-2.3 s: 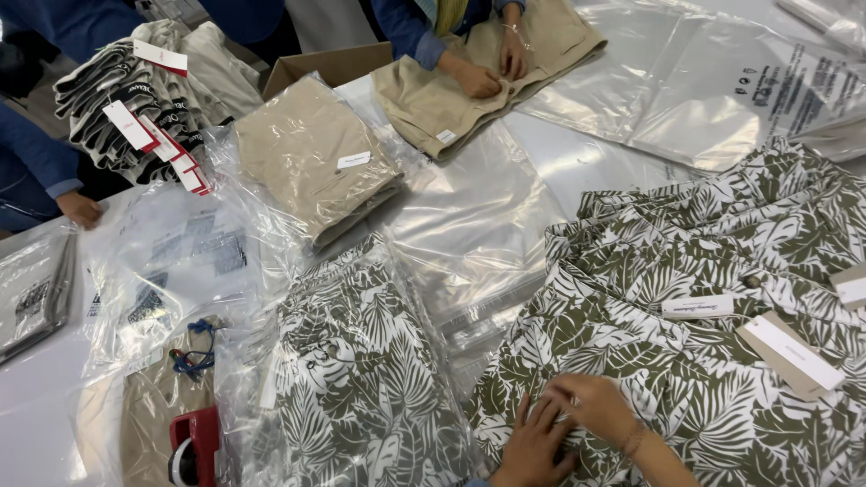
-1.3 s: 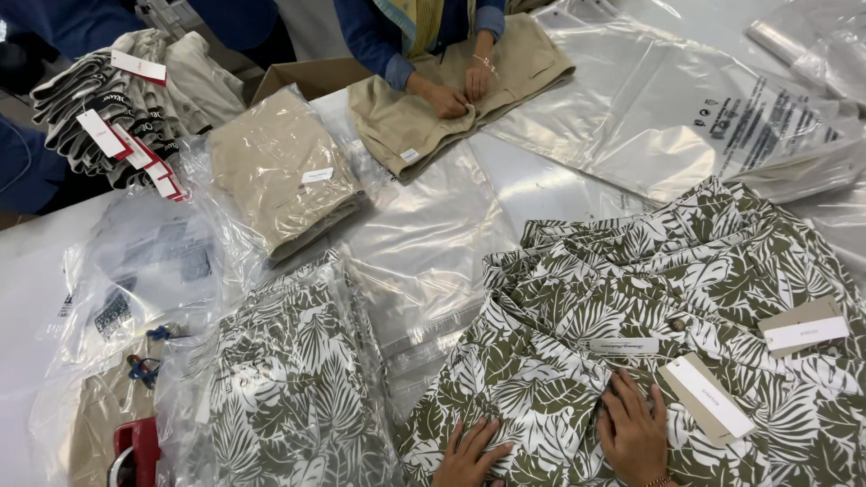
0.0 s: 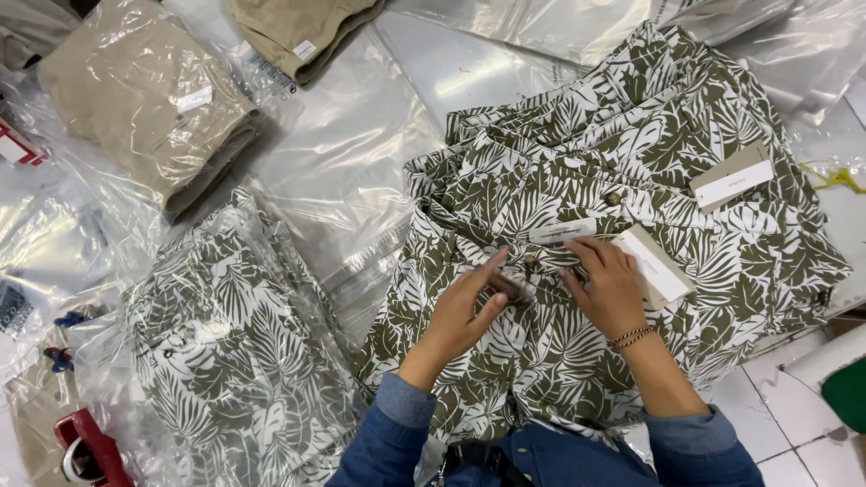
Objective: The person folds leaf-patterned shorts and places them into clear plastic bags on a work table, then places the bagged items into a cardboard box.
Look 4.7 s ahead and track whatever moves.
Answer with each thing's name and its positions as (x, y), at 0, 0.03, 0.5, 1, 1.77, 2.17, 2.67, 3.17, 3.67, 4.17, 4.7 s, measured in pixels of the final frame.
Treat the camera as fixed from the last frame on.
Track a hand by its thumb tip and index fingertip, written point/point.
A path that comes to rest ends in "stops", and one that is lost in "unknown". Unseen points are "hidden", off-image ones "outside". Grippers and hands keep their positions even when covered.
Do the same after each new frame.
green leaf-patterned shorts: (548, 331) (549, 330) (547, 316) (554, 343) (553, 120) (604, 221) (585, 254) (481, 287) (224, 342) (237, 341) (255, 334)
left hand: (500, 299)/(505, 264) (504, 293)/(502, 250) (529, 288)/(523, 253) (500, 298)/(489, 277) (321, 138)/(266, 107) (587, 324)/(605, 167) (491, 360)/(498, 324) (361, 379)/(353, 362) (204, 474)/(185, 451) (204, 458)/(195, 456) (235, 457)/(214, 436)
right hand: (563, 278)/(568, 257) (565, 278)/(575, 250) (587, 243)/(587, 231) (609, 260)/(597, 268) unknown

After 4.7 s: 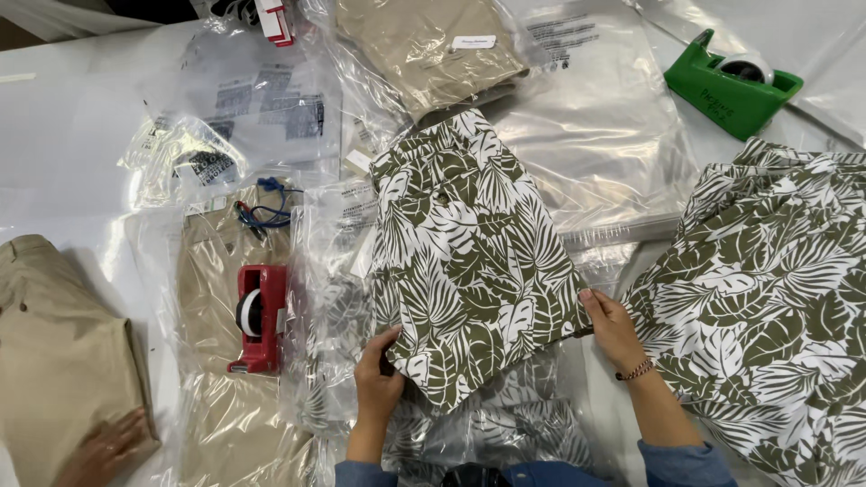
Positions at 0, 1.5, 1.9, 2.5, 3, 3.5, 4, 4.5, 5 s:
green leaf-patterned shorts: (471, 260) (453, 280) stops
clear plastic bag: (589, 135) (589, 135) (589, 135) (588, 131) (558, 242) (572, 274) (573, 326) (547, 299) (422, 168)
left hand: (398, 367)/(397, 337) (399, 374)/(357, 344) (466, 365)/(452, 325) (464, 361)/(451, 324) (513, 350)/(520, 324) (530, 384)/(534, 389) (452, 346)/(461, 331) (498, 323)/(507, 323) (300, 229)/(277, 180)
right hand: (584, 302)/(582, 296) (573, 260)/(571, 259) (526, 245)/(523, 218) (598, 169)/(593, 179) (528, 354)/(523, 340) (606, 370)/(611, 364) (670, 348)/(654, 329) (528, 367)/(562, 364) (630, 110)/(594, 50)

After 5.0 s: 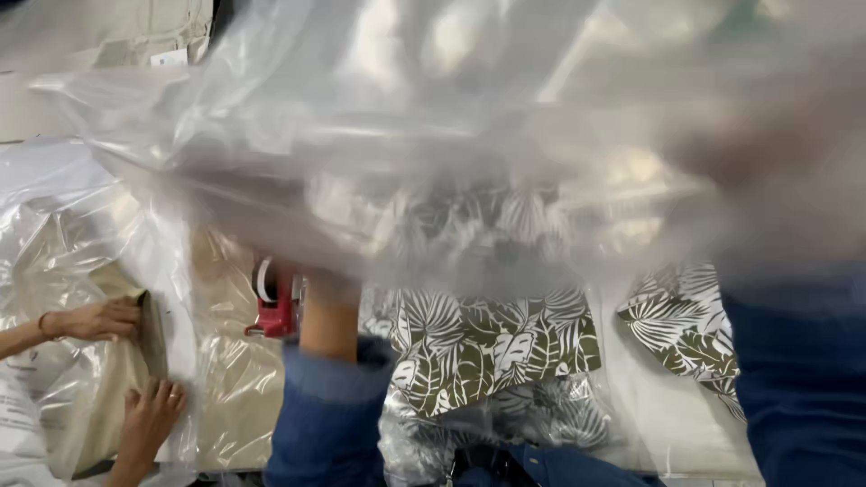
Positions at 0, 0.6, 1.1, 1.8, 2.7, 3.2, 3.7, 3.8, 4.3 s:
green leaf-patterned shorts: (487, 304) (488, 282) (499, 314) (482, 330) (506, 304) (491, 256) (458, 220) (467, 245) (470, 236)
clear plastic bag: (460, 135) (368, 99) (397, 123) (415, 172) (517, 205) (510, 249) (473, 246) (484, 263) (493, 248)
left hand: (332, 195)/(306, 143) (333, 93)/(367, 73) (372, 162)/(393, 146) (393, 259)/(405, 255) (431, 342)/(432, 310) (425, 416)/(401, 372) (463, 447)/(423, 395) (443, 434)/(416, 384) (387, 328)/(374, 304)
right hand: (701, 75)/(663, 7) (429, 212)/(417, 169) (490, 276)/(478, 272) (426, 307)/(396, 278) (621, 274)/(591, 266) (574, 211)/(565, 194) (520, 176)/(539, 131) (554, 247)/(562, 193) (594, 295)/(583, 249)

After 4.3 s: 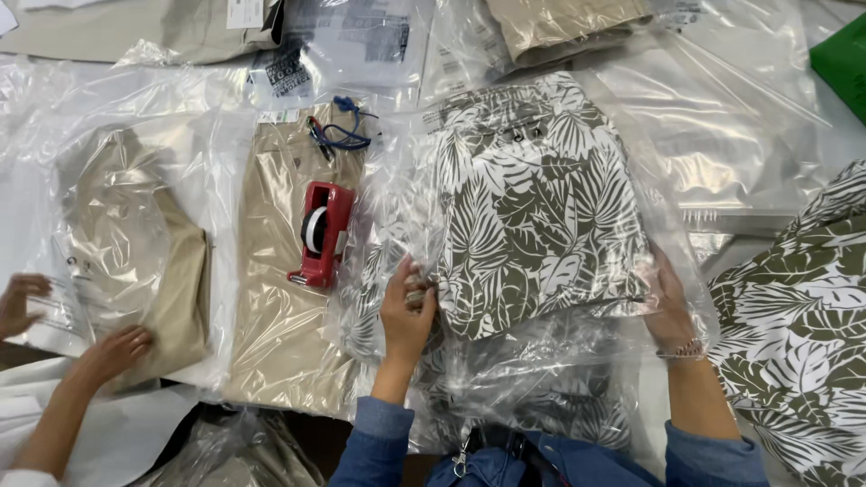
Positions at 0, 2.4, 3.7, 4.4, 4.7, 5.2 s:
green leaf-patterned shorts: (539, 210) (561, 216) stops
clear plastic bag: (548, 230) (504, 239) (537, 234) (530, 228) (520, 241) (524, 236)
left hand: (427, 293)/(418, 267) (379, 333)/(376, 301) (384, 329)/(400, 333) (393, 295)/(404, 297) (392, 284)/(393, 286) (400, 285)/(391, 263)

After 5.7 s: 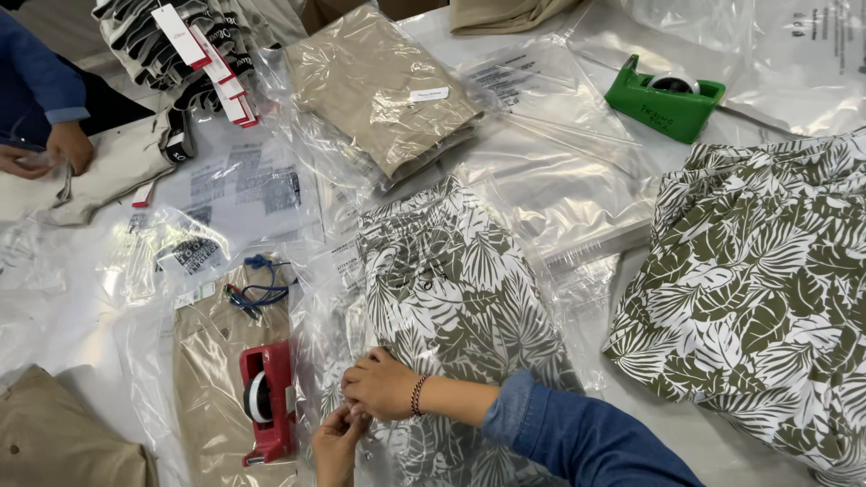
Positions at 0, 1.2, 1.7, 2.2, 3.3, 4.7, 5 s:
clear plastic bag: (457, 318) (442, 280) stops
green leaf-patterned shorts: (751, 298) (751, 298) (797, 303) (527, 344) (519, 397) (449, 396) (509, 396)
right hand: (355, 417)/(352, 409) (409, 424)/(391, 386) (746, 256)/(743, 243) (565, 366)/(536, 351) (486, 398)/(502, 398) unknown

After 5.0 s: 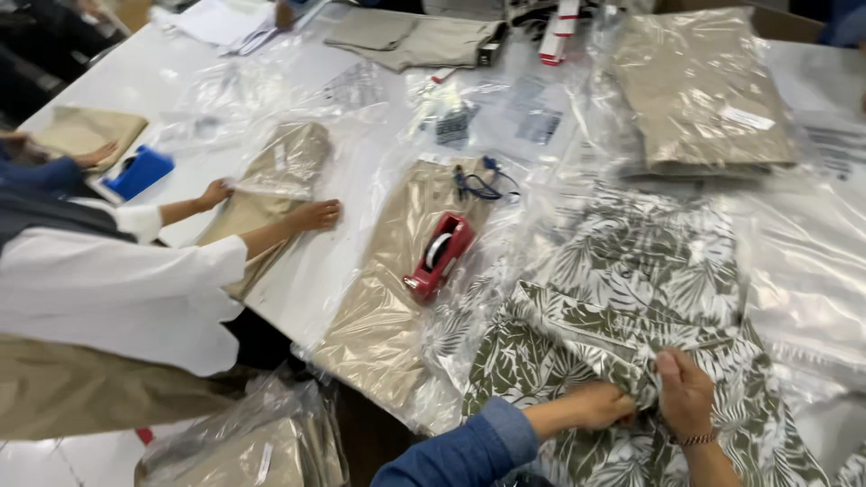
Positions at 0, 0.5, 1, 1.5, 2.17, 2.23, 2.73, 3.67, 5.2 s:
green leaf-patterned shorts: (622, 392) (648, 392) (651, 387) (645, 391) (626, 420) (623, 417) (644, 428) (659, 409) (606, 401)
left hand: (635, 394)/(626, 421) (609, 323)/(605, 340) (619, 315)/(611, 327) (649, 432)/(664, 437) (643, 470)/(661, 468) (642, 486)/(662, 471) (619, 420)/(634, 410) (665, 370)/(670, 343) (482, 325)/(477, 314)
right hand: (645, 366)/(646, 385) (655, 354)/(656, 339) (644, 389)/(641, 390) (670, 384)/(669, 359) (684, 431)/(669, 403) (690, 415)/(682, 393) (660, 405)/(674, 409) outside (741, 292)/(742, 286)

